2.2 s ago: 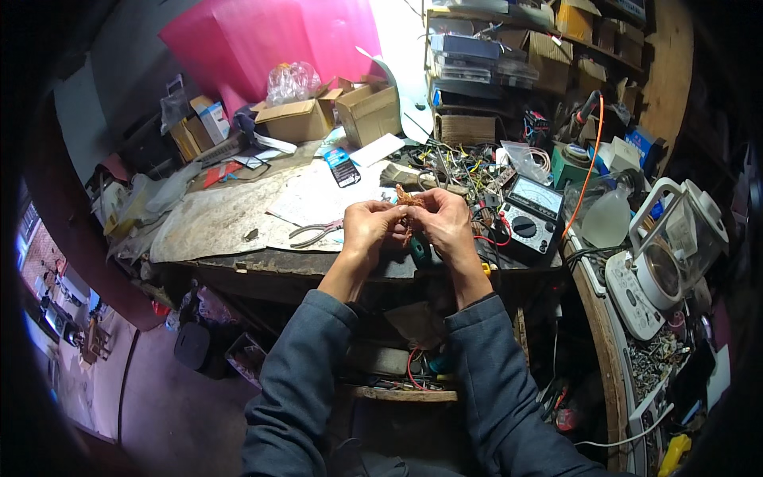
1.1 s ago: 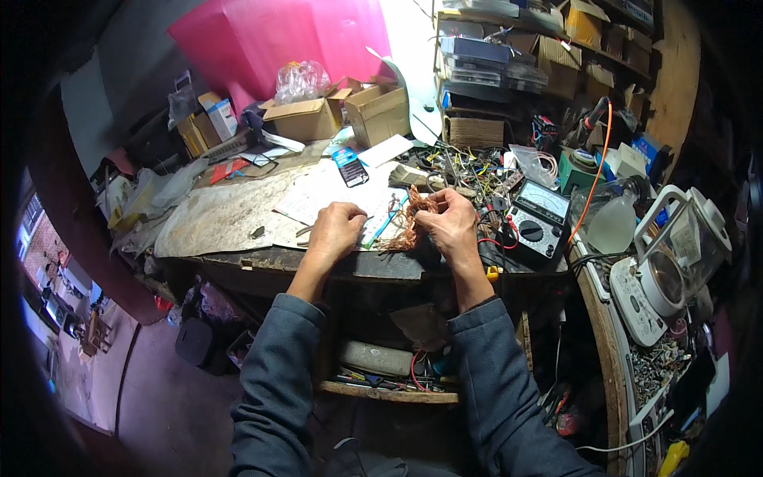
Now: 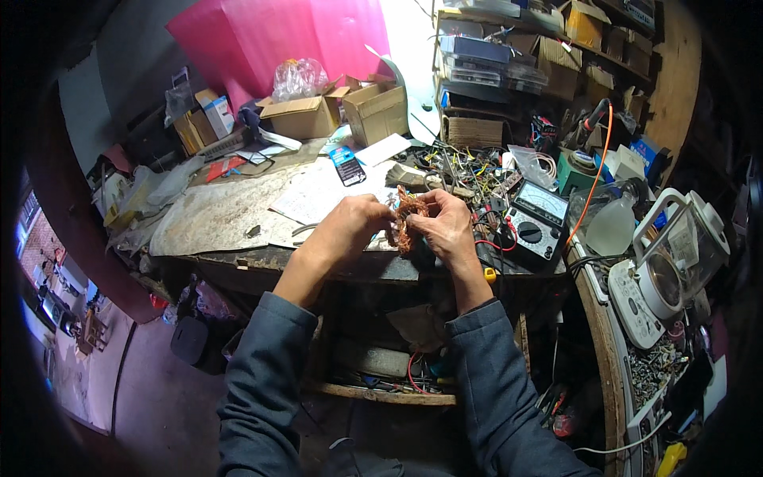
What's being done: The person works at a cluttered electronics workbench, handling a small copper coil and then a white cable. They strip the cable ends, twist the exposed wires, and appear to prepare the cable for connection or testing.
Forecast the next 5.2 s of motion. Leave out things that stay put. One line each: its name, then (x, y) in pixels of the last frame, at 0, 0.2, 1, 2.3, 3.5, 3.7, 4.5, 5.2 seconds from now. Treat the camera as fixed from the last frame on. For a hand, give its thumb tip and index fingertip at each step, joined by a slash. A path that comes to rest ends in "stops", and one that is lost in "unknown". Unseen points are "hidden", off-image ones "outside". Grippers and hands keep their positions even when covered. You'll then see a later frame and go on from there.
copper wire bundle: (405, 217) (405, 215) (410, 215) (395, 213) (367, 224) (367, 223) (368, 223) (371, 215)
left hand: (384, 223)/(394, 218) (401, 212)/(397, 204) (371, 196)/(371, 187) (400, 212)/(402, 214) (372, 210)/(382, 224) (379, 216)/(388, 222) (369, 226)/(377, 229) (357, 210)/(369, 204)
right hand: (412, 216)/(418, 205) (411, 216)/(414, 204) (408, 216)/(419, 204) (402, 213)/(412, 201) (390, 227)/(385, 221) (406, 217)/(398, 196) (377, 226)/(386, 219) (379, 221)/(388, 217)

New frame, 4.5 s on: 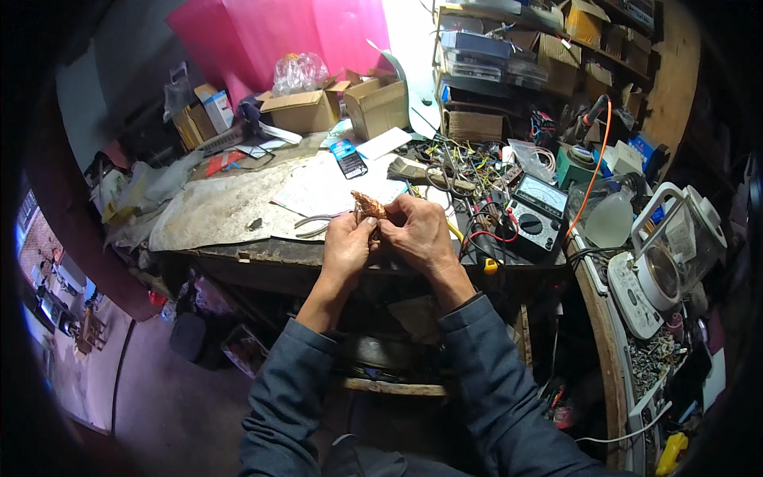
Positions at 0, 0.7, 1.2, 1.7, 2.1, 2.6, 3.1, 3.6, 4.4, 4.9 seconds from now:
copper wire bundle: (372, 215) (374, 207) (374, 207) (345, 215) (334, 214) (332, 226) (334, 229) (339, 275) (317, 291) (328, 286)
left hand: (373, 218)/(380, 221) (360, 201)/(372, 196) (365, 199)/(390, 200) (333, 195)/(352, 197) (316, 194)/(333, 199) (329, 213)/(342, 219) (344, 231)/(347, 246) (364, 294)/(360, 295) (330, 300)/(332, 308) (342, 298)/(336, 292)
right hand: (381, 218)/(390, 210) (383, 212)/(392, 209) (385, 209)/(389, 209) (392, 192)/(389, 186) (358, 238)/(359, 239) (365, 238)/(363, 235) (357, 250)/(358, 241) (347, 266)/(341, 258) (329, 290)/(326, 280) (338, 279)/(325, 268)

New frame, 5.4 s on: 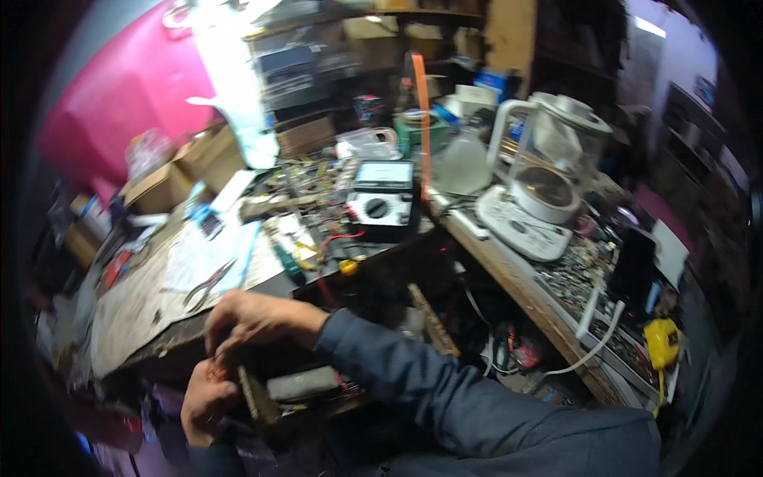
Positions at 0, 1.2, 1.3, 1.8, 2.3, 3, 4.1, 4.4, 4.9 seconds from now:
copper wire bundle: (217, 371) (223, 351) (227, 349) (213, 318) (220, 306) (234, 300) (229, 281) (246, 224) (273, 196)
left hand: (237, 381)/(232, 375) (234, 345)/(221, 349) (236, 343)/(225, 349) (235, 341)/(211, 317) (197, 309)/(205, 300) (222, 307)/(227, 296) (223, 309)/(231, 300) (202, 299)/(215, 293) (327, 366)/(317, 371)
right hand: (224, 360)/(217, 353) (227, 344)/(222, 333) (232, 342)/(225, 331) (222, 324)/(226, 309) (234, 294)/(235, 284) (239, 311)/(229, 287) (240, 268)/(242, 275) (258, 221)/(256, 221) (290, 196)/(289, 190)

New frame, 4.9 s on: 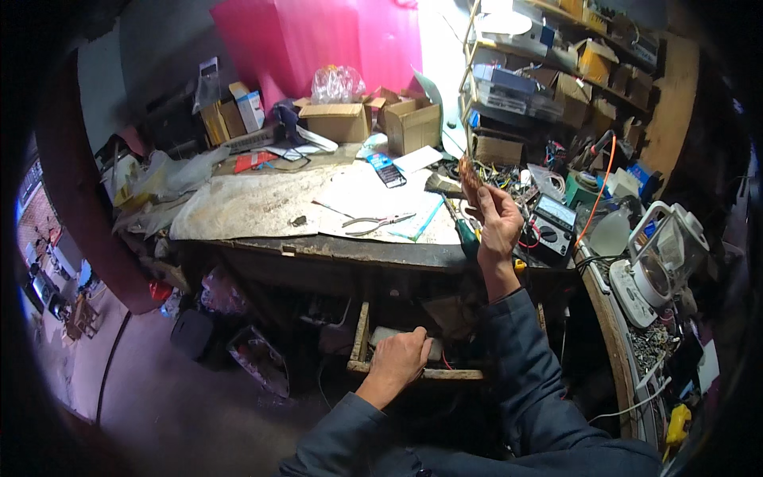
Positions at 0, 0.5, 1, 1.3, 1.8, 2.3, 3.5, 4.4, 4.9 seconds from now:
copper wire bundle: (471, 182) (568, 213) (642, 275) (640, 283) (641, 290) (643, 298) stops
left hand: (430, 340)/(417, 341) (428, 346)/(412, 351) (431, 346)/(406, 351) (431, 346)/(406, 350) (426, 346)/(398, 351) (424, 346)/(407, 347) (406, 343)/(396, 341) (410, 350)/(395, 349) (409, 352)/(394, 350)
right hand: (485, 189)/(481, 184) (580, 211)/(583, 211) (648, 272)/(656, 269) (640, 292)/(647, 289) (606, 278)/(615, 272) (438, 354)/(438, 347) (434, 338)/(435, 330) stops

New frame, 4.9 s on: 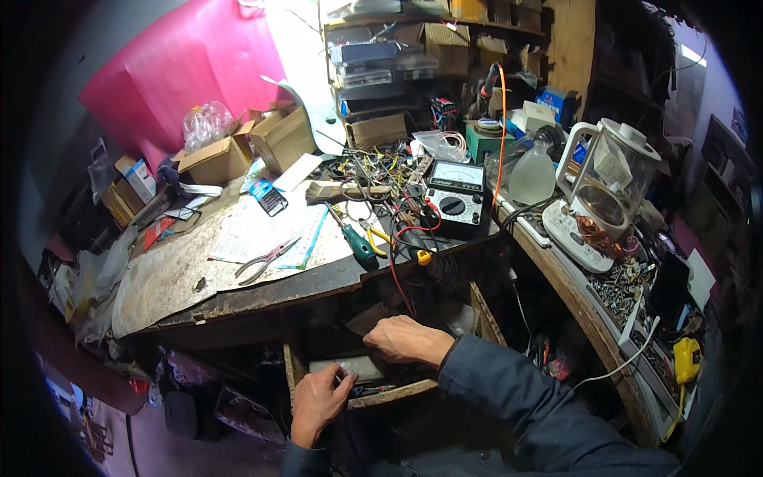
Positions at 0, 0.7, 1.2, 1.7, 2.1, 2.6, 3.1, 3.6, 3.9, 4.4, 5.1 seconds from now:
left hand: (354, 375)/(341, 377) (356, 375)/(345, 379) (355, 376)/(343, 381) (356, 374)/(339, 384) (356, 373)/(342, 381) (356, 373)/(342, 381) (356, 373)/(342, 380) (375, 386)/(347, 340) (371, 382)/(349, 347) (374, 375)/(359, 367) (377, 373)/(362, 380)
right hand: (380, 349)/(378, 343) (381, 349)/(381, 342) (381, 349)/(382, 341) (381, 347)/(382, 342) (385, 345)/(384, 342) (386, 345)/(383, 342) (385, 347)/(381, 342) (373, 369)/(371, 362) (370, 370)/(368, 363) (375, 358)/(372, 350) (393, 149)/(390, 149)

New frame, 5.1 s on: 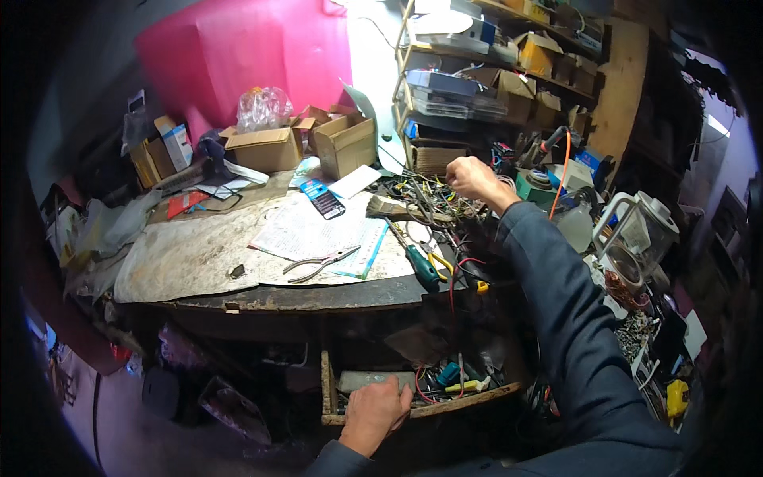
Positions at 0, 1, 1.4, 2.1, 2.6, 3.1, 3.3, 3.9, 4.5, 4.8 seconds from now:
thin white cable: hidden (412, 149) (431, 123) (505, 106) (434, 239) (309, 402) (277, 417) (247, 423) (264, 431) (264, 434)
left hand: (408, 389)/(390, 395) (408, 389)/(390, 397) (408, 387)/(390, 394) (405, 383)/(386, 385) (417, 447)/(419, 440) (285, 378)/(303, 365) (227, 378)/(241, 372) (191, 376)/(200, 367) (174, 383)/(183, 371) (166, 384)/(181, 370)
right hand: (450, 182)/(446, 181) (435, 158)/(433, 157) (427, 131)/(428, 128) (467, 112)/(463, 110) (408, 301)/(398, 290) (366, 433)/(363, 424) (367, 449)/(366, 446) (343, 453)/(343, 463) (368, 452)/(370, 460) (374, 451)/(377, 456)

